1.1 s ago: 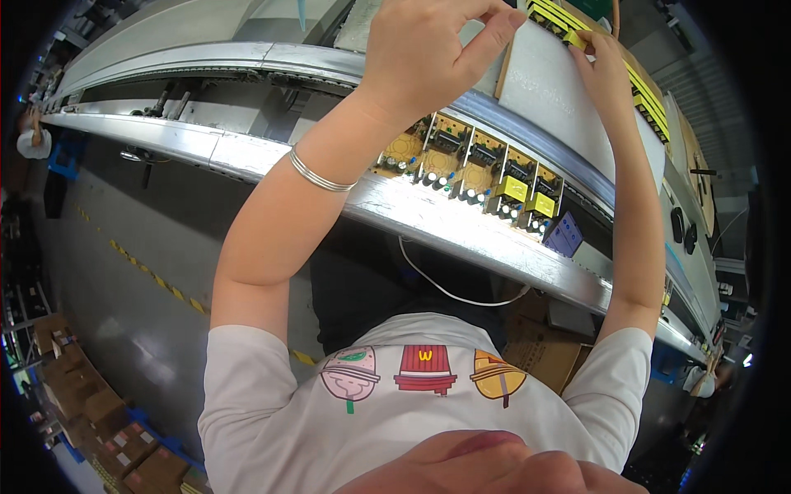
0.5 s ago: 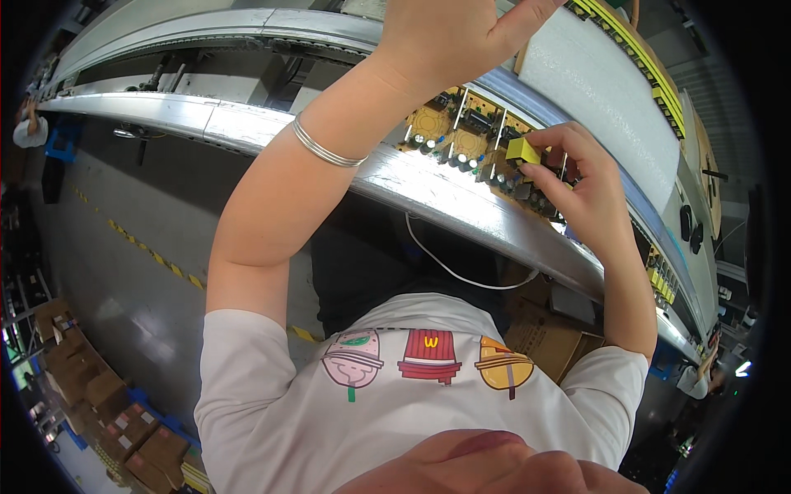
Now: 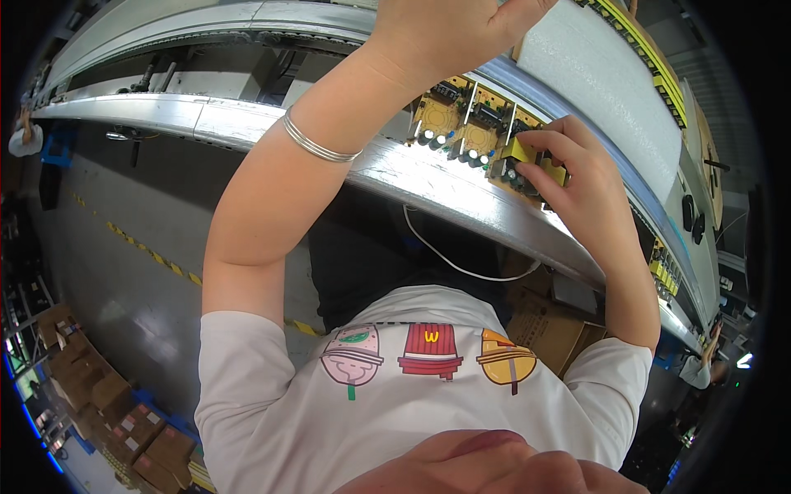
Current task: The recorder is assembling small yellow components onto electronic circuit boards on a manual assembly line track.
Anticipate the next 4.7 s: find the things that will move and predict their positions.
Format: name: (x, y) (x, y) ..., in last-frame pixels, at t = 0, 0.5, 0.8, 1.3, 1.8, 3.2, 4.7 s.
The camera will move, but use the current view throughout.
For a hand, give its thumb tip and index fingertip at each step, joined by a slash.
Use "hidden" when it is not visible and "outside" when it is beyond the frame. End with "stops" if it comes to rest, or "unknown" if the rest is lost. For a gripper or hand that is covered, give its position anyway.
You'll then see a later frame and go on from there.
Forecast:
small yellow transformer: (520, 151) (566, 180) stops
small yellow transformer: hidden hidden outside (527, 140) (522, 156) (546, 166) (546, 166)
small yellow transformer: hidden hidden hidden hidden hidden outside (519, 125)
left hand: (536, 12)/(514, 33) outside/(498, 9) outside/(497, 2) (523, 9)/(497, 26) (543, 13)/(509, 21) outside/(494, 0) (481, 8)/(460, 22)
right hand: (529, 169)/(529, 149) (583, 11)/outside (578, 8)/outside (537, 157)/(535, 132) (534, 174)/(532, 149) (552, 2)/outside (530, 140)/(532, 123)

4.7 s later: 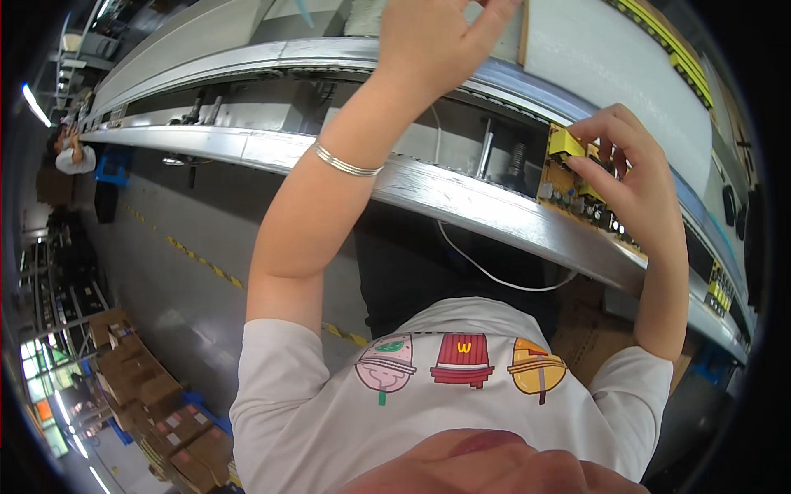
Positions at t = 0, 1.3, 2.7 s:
small yellow transformer: (565, 146) (580, 186) (580, 186)
left hand: (505, 13)/(488, 33) (541, 78)/(538, 128) (484, 428)/outside
right hand: (580, 161)/(581, 141) (639, 168)/(640, 155) (697, 222)/(695, 238)

